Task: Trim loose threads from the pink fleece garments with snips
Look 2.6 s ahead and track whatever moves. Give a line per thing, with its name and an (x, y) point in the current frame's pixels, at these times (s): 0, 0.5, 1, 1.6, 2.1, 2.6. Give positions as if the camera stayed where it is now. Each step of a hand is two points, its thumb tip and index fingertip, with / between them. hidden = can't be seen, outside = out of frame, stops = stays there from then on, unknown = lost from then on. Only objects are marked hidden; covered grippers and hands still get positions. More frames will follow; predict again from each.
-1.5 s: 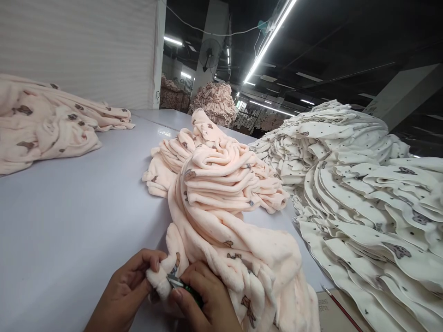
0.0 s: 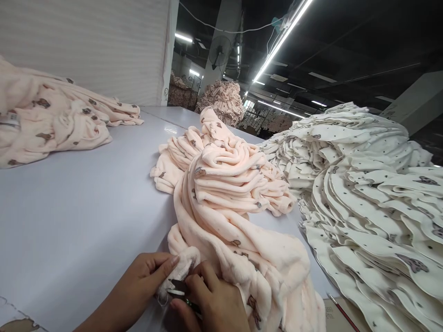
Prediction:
green thread snips: (186, 295) (172, 316) (178, 304) (184, 292) (185, 281) hidden
pink fleece garment: (183, 264) (184, 261) (178, 260) stops
left hand: (185, 265)/(177, 286) (183, 255)/(180, 272) (179, 248)/(189, 257) (177, 252)/(186, 256) (177, 252)/(186, 255) (175, 255)/(187, 257)
right hand: (176, 302)/(181, 287) (165, 311)/(158, 309) unknown

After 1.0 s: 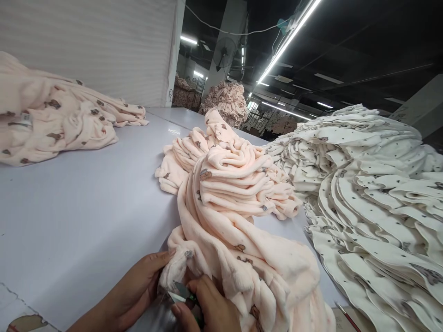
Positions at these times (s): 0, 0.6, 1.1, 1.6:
green thread snips: (182, 307) (188, 294) (190, 283) hidden

